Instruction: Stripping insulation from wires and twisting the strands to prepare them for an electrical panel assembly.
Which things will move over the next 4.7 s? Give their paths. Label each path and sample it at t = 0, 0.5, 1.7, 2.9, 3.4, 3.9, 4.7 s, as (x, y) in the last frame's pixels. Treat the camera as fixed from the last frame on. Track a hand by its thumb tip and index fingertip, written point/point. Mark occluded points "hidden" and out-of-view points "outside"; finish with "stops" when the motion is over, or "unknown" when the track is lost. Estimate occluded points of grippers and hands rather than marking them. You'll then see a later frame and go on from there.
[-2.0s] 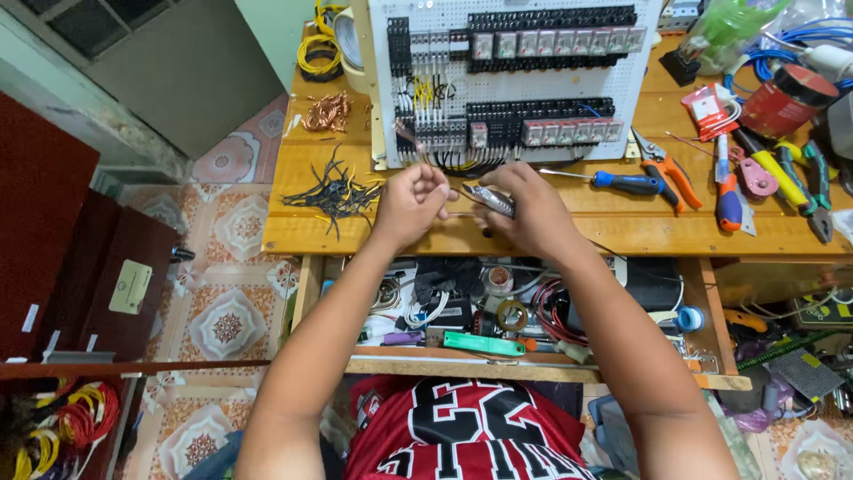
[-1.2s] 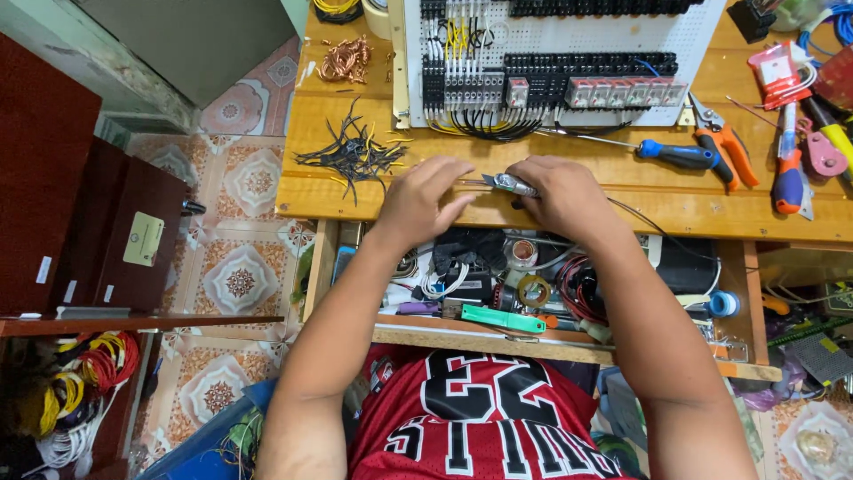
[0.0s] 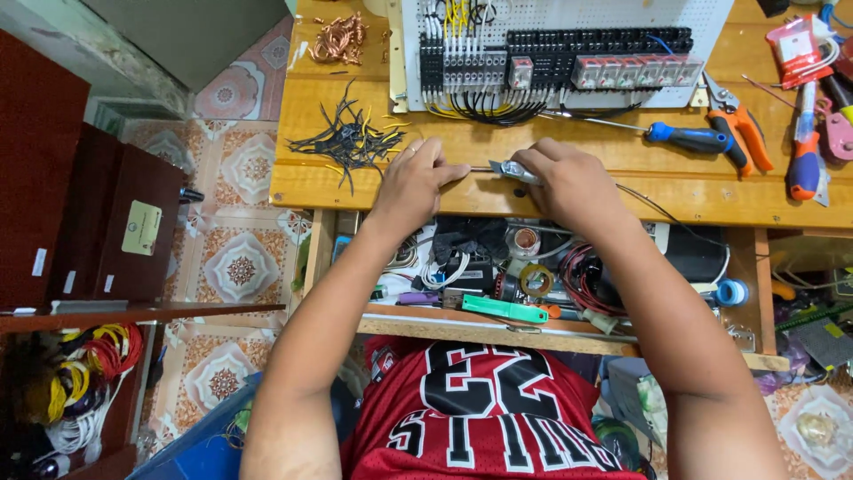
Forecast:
silver utility knife: (524, 173) (497, 163) hidden (559, 170) (484, 168) hidden hidden
black wire with bare copper strands: (482, 169) (464, 168) (458, 168) stops
right hand: (528, 175)/(522, 162) (484, 173)/(490, 156) (480, 177)/(477, 168) (480, 176)/(473, 171) (481, 176)/(480, 162) (477, 175)/(473, 167) (476, 177)/(472, 168)

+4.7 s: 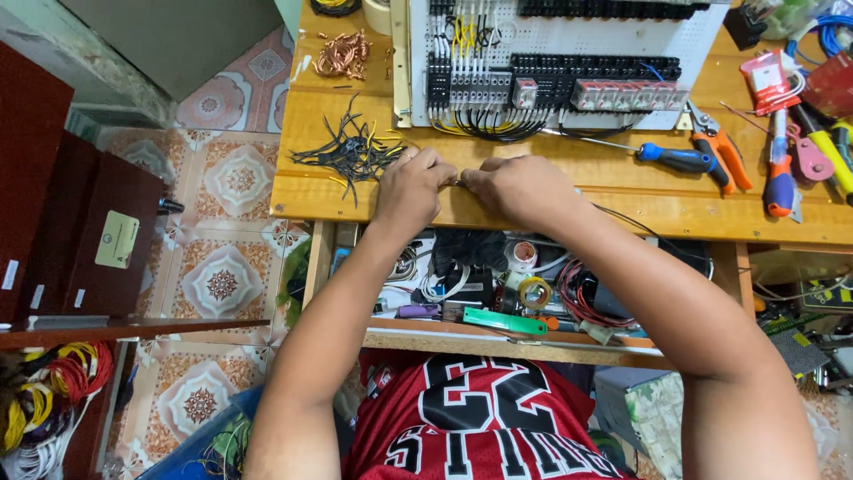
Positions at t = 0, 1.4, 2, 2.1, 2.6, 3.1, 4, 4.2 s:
silver utility knife: hidden hidden hidden hidden hidden (475, 186) (561, 185) (560, 176)
left hand: (433, 179)/(453, 184) (432, 181)/(448, 187) (432, 181)/(448, 187) (432, 181)/(447, 188) (431, 181)/(447, 187) (434, 179)/(448, 186) (454, 184)/(458, 182) (452, 179)/(454, 179)

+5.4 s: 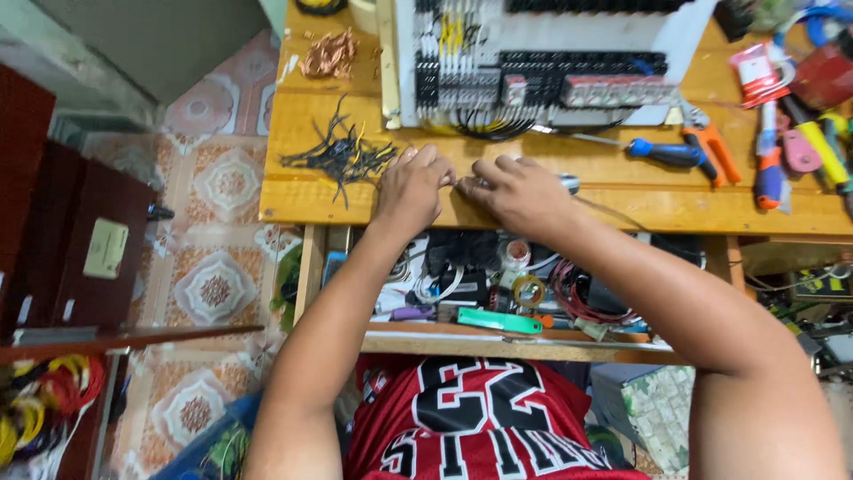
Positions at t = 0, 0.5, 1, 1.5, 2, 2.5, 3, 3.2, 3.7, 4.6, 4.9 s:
silver utility knife: (546, 183) (554, 181) (548, 181) (558, 183) (560, 177) hidden hidden hidden hidden (482, 182) (481, 185)

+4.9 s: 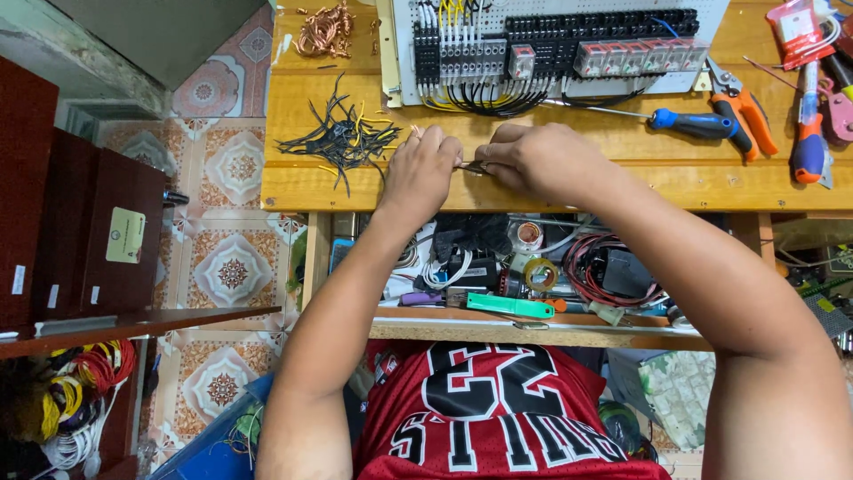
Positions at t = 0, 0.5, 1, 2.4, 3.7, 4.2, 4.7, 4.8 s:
silver utility knife: (485, 167) (517, 160) (556, 151) stops
black wire with bare copper strands: (467, 165) (479, 165) (507, 171) (571, 183) (560, 197) (539, 207) (556, 176) (557, 176)
left hand: (461, 158)/(450, 161) (465, 152)/(452, 152) (488, 185)/(496, 185) (559, 199)/(568, 195) (543, 203)/(544, 201) (522, 172)/(524, 173) (540, 186)/(544, 174) (539, 187)/(543, 175)
right hand: (491, 173)/(490, 167) (498, 160)/(503, 144) (507, 144)/(494, 137) (615, 139)/(596, 145) (615, 170)/(590, 186) (557, 215)/(550, 222) (640, 145)/(605, 161) (644, 144)/(608, 158)

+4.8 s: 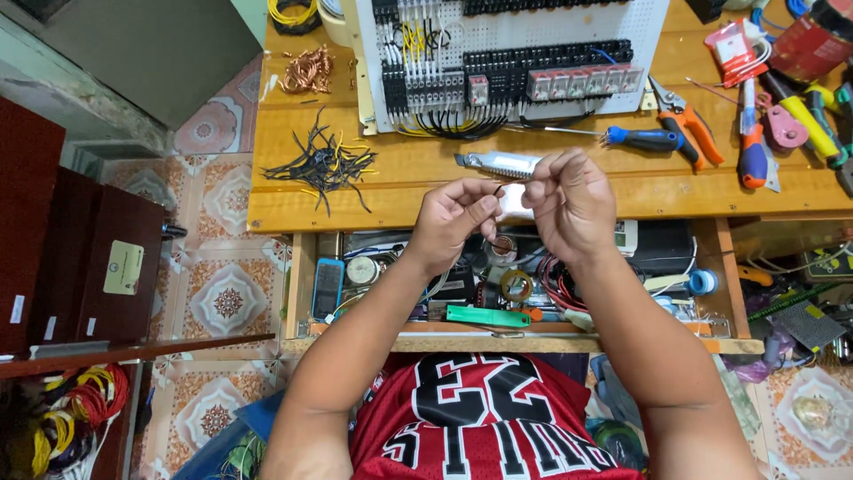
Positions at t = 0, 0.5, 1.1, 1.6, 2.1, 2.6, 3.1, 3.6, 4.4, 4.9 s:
black wire with bare copper strands: (509, 187) (510, 191) (499, 204) (501, 205) (500, 203) (499, 203) (518, 195) (509, 180) (490, 187) (485, 196)
left hand: (494, 198)/(498, 187) (490, 202)/(501, 201) (489, 215)/(495, 220) (498, 221)/(491, 217) (496, 218)/(488, 212) (497, 218)/(483, 214) (509, 216)/(506, 211) (498, 198)/(496, 195) (484, 186)/(485, 181) (477, 191)/(479, 187)
right hand: (582, 155)/(554, 168) (541, 171)/(544, 163) (504, 191)/(507, 184) (514, 180)/(518, 174) (516, 181)/(521, 174) (514, 179)/(518, 172) (538, 168)/(540, 158) (544, 180)/(549, 132) (487, 199)/(491, 192) (487, 209)/(488, 207)

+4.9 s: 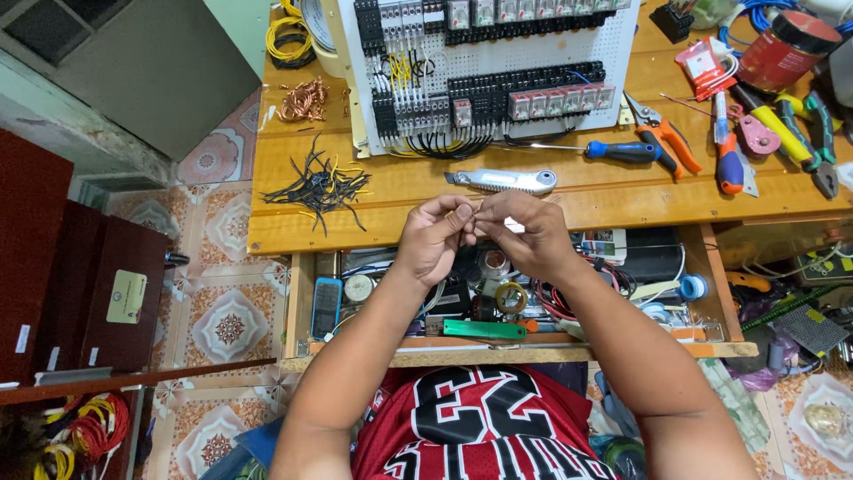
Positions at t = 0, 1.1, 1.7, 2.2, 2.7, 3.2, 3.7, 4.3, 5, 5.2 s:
left hand: (469, 207)/(470, 203) (472, 212)/(477, 213) (471, 216)/(477, 223) (483, 220)/(481, 214) (481, 213)/(478, 208) (486, 216)/(488, 220) (479, 211)/(480, 210) (481, 215)/(477, 207) (486, 216)/(481, 212) (488, 216)/(482, 211)
right hand: (477, 223)/(478, 221) (493, 205)/(494, 205) (490, 208)/(490, 206) (496, 202)/(492, 198) (495, 219)/(492, 214) (492, 220)/(489, 216) (485, 219)/(482, 211) (495, 212)/(492, 205) stops

